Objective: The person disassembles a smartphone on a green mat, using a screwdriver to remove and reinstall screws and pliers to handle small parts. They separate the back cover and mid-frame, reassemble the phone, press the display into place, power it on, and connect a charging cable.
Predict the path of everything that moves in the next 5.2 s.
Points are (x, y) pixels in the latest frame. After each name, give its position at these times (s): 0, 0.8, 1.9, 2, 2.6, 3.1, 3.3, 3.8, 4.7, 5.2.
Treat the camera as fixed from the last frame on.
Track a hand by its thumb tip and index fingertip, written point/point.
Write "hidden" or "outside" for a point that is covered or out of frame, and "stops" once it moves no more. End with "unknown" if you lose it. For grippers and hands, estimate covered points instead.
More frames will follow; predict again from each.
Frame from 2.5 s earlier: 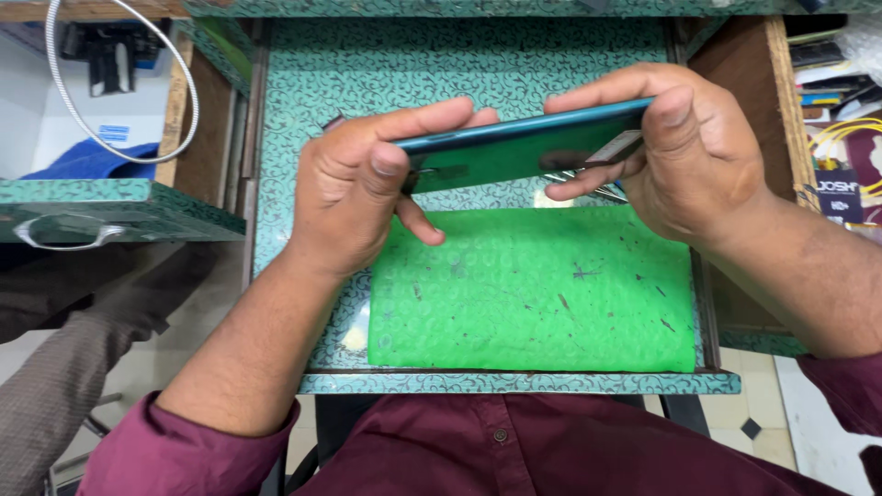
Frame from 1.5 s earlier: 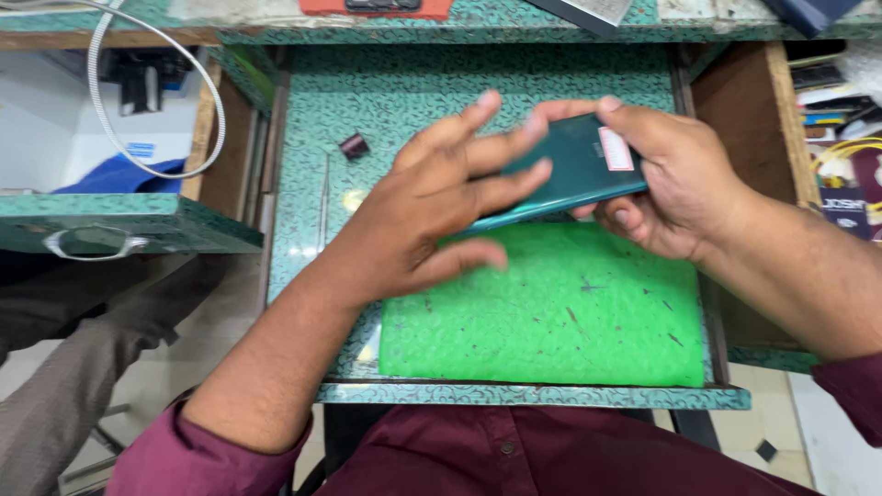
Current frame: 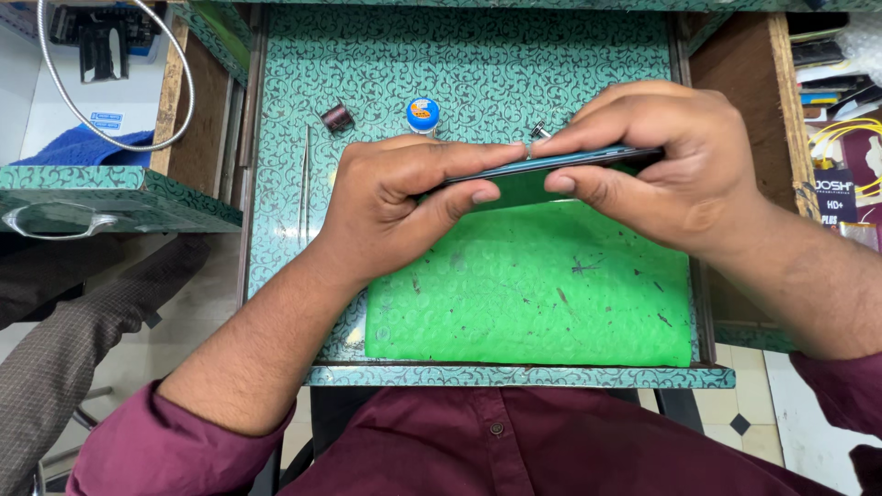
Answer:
teal Redmi smartphone: (531, 179) (544, 165) (512, 210) (521, 227) (523, 238) (516, 238) (515, 238) (534, 201) (552, 165) (549, 165)
left hand: (495, 194)/(511, 152) (485, 185)/(502, 139) (488, 204)/(485, 181) (498, 215)/(497, 188) (491, 219)/(475, 198) (496, 229)/(482, 204) (498, 229)/(485, 201) (486, 192)/(475, 158) (441, 119)/(466, 105) (444, 125)/(467, 113)
right hand: (561, 185)/(556, 152) (611, 146)/(585, 121) (551, 227)/(505, 220) (540, 219)/(503, 238) (550, 225)/(485, 248) (546, 232)/(489, 258) (546, 230)/(490, 257) (573, 200)/(494, 204) (612, 151)/(502, 154) (609, 150)/(497, 155)

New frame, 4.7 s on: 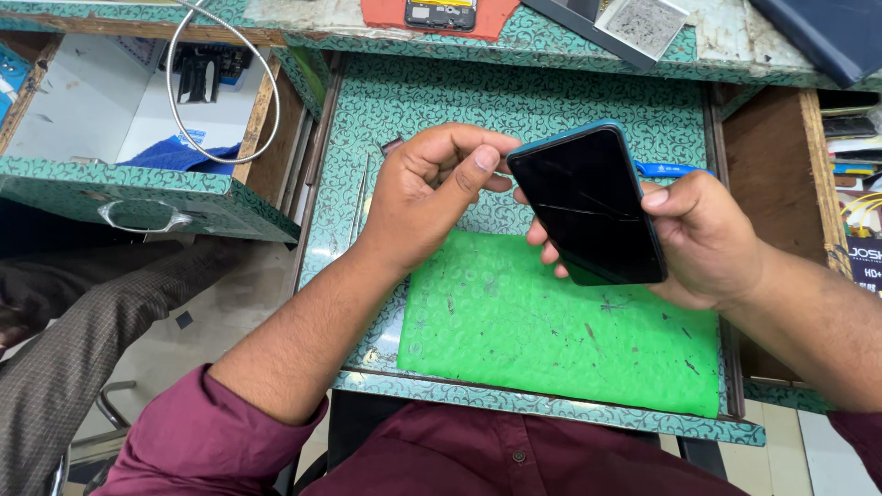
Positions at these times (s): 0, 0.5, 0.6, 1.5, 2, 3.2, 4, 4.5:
teal Redmi smartphone: (587, 207) (585, 206) (583, 207) (574, 207) (571, 206) (571, 208) (572, 193) (568, 195)
left hand: (489, 157)/(512, 147) (491, 162)/(512, 154) (491, 163)/(511, 155) (483, 165)/(495, 160) (480, 165)/(492, 160) (488, 162)/(504, 145) (496, 171)/(509, 141) (500, 181)/(511, 147)
right hand: (646, 198)/(540, 194) (643, 198)/(534, 195) (643, 198)/(534, 194) (619, 200)/(525, 201) (617, 200)/(525, 203) (605, 182)/(523, 185) (622, 172)/(534, 172) (582, 244)/(539, 183)

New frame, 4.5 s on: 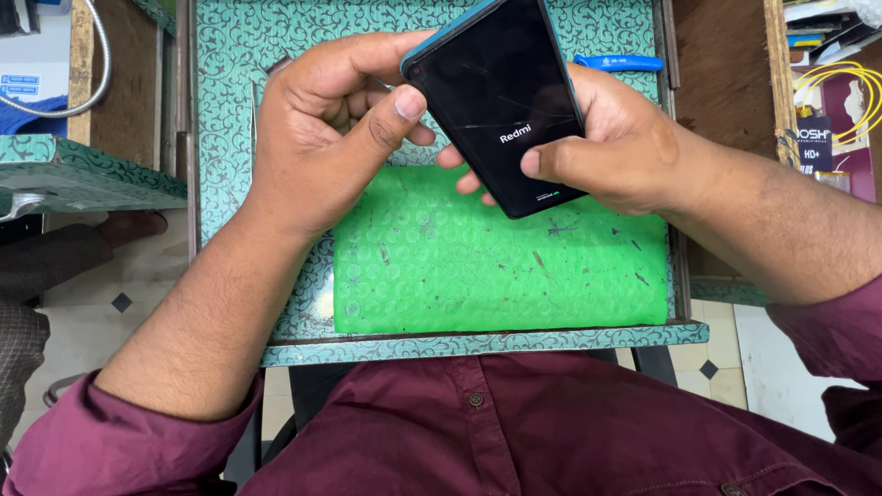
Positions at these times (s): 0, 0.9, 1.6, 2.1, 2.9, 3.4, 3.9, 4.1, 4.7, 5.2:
teal Redmi smartphone: (502, 107) (511, 160) (518, 147) (460, 216) (461, 259) (462, 265) (452, 290) stops
navy wallet phone case: outside outside outside outside outside outside (577, 79) (517, 105) (516, 149) (509, 201)
left hand: (417, 100)/(426, 52) (410, 88)/(418, 50) outside (423, 144)/(441, 108) (443, 175)/(438, 153) (441, 171)/(436, 154) (424, 132)/(422, 107) (416, 118)/(402, 55) (445, 173)/(445, 66) (441, 212)/(437, 166)
right hand: (523, 165)/(469, 96) (514, 106)/(484, 128) (504, 116)/(499, 140) (531, 130)/(518, 121) outside outside (609, 136)/(571, 17) (544, 169)/(508, 53) (528, 134)/(519, 99) (554, 86)/(535, 89)

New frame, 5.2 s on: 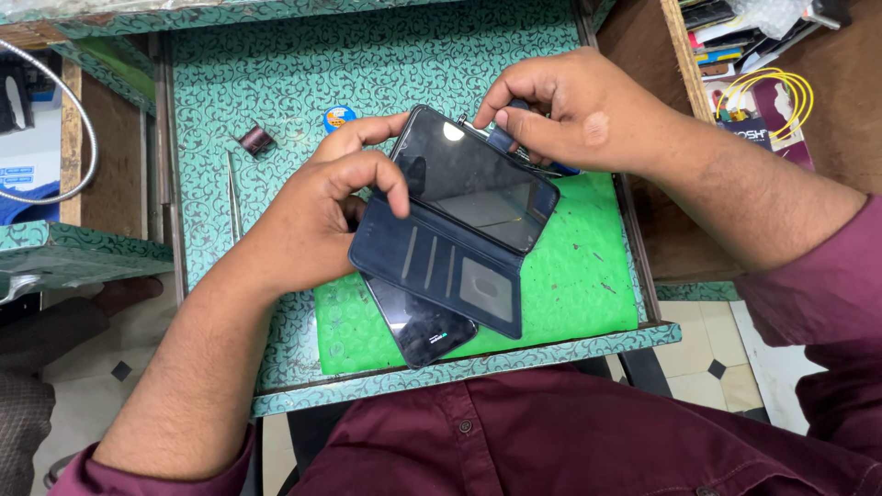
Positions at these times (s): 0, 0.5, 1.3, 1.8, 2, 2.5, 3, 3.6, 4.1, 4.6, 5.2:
navy wallet phone case: (458, 231) (454, 226) (524, 175) (563, 143) (569, 138) (548, 170) (455, 225) (465, 241) (457, 248) (469, 216) (469, 222)
black phone body with orange flex cables: (475, 179) (470, 177) hidden hidden hidden hidden (457, 148) (446, 172) (458, 175) (540, 53) (573, 74)
left hand: (412, 246)/(402, 205) (411, 237)/(389, 86) (421, 263)/(424, 138) (428, 267)/(457, 188) (430, 271)/(454, 147) (412, 248)/(445, 135) (386, 172)/(423, 154) (352, 159)/(409, 144) (368, 139)/(428, 156) (380, 130)/(424, 153) (387, 142)/(411, 127)
right hand: (500, 122)/(485, 126) (490, 185)/(486, 126) (528, 174)/(503, 56) (544, 41)/(499, 38) (525, 61)/(490, 52) (505, 142)/(481, 59) (479, 211)/(455, 78) (454, 243)/(425, 95) (457, 241)/(431, 109) (539, 167)/(532, 20) (631, 38)/(514, 63)

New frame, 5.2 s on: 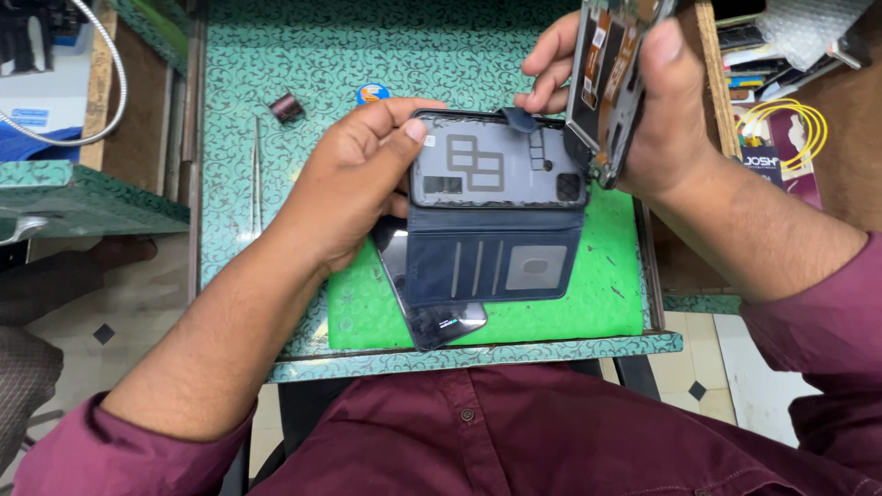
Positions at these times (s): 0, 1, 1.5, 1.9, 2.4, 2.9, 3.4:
navy wallet phone case: (496, 209) (482, 213) (483, 210) (494, 214) (505, 231) (506, 229) (497, 197)
black phone body with orange flex cables: (613, 76) (653, 74) (660, 77) (545, 103) (500, 160) (498, 156) (504, 138)
left hand: (418, 124)/(441, 114) (400, 121)/(427, 113) (399, 116)/(427, 112) (412, 121)/(439, 119) (420, 126)/(449, 121) (413, 121)/(460, 113) (431, 132)/(454, 96)
right hand: (681, 43)/(552, 61) outside/(610, 55) outside/(579, 16) (573, 181)/(531, 50) (486, 225)/(466, 115) (491, 226)/(466, 103) (524, 170)/(518, 50)

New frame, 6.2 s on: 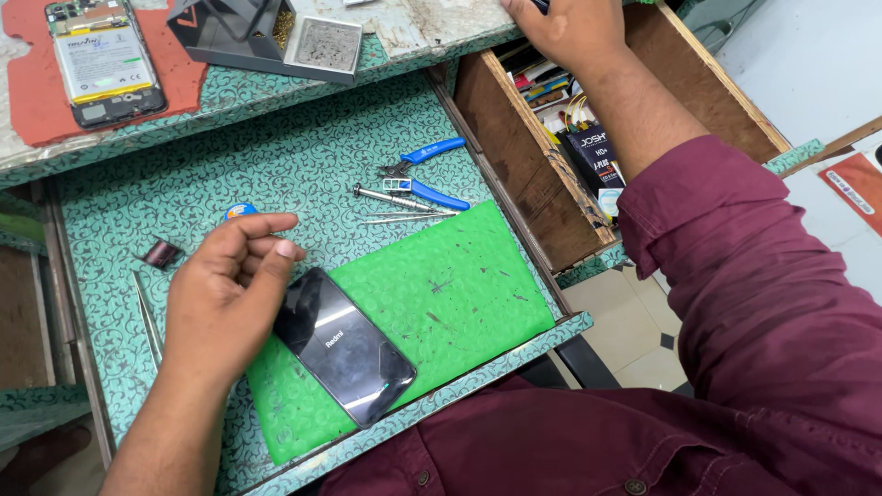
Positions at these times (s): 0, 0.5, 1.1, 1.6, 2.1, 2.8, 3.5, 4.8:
teal Redmi smartphone: (340, 346) (346, 350) (331, 362) (342, 364) stops
black phone mid-frame: hidden hidden (444, 75) (375, 220) (384, 228) (401, 187) (397, 151) (400, 159)
silver-backed phone display panel: hidden hidden (446, 81) (374, 226) (385, 248) (394, 254) (399, 265) (396, 265)
left hand: (289, 248)/(291, 223) (352, 307)/(348, 276) (324, 263)/(299, 265) (360, 296)/(305, 208) (361, 304)/(317, 221) (363, 310)/(323, 230) (354, 294)/(340, 256) (310, 276)/(324, 208)

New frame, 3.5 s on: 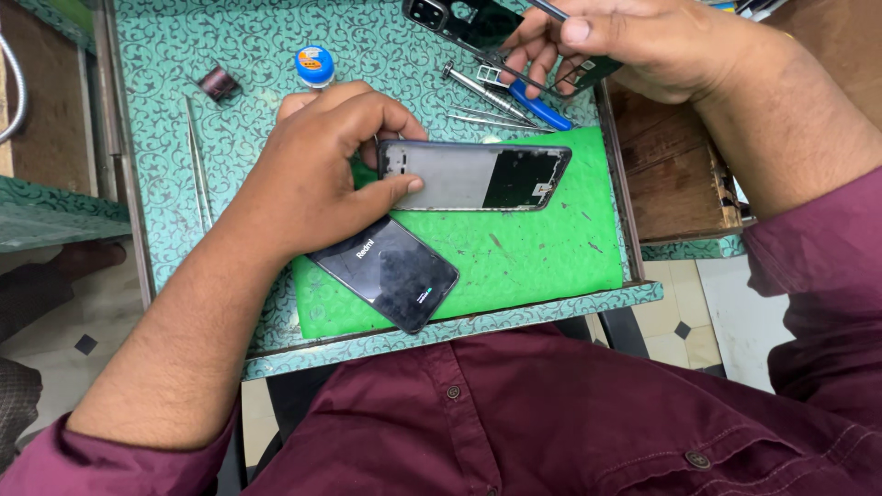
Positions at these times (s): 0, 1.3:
left hand: (415, 194)/(413, 146) (370, 161)/(406, 84)
right hand: (568, 31)/(515, 44) (561, 60)/(512, 42)

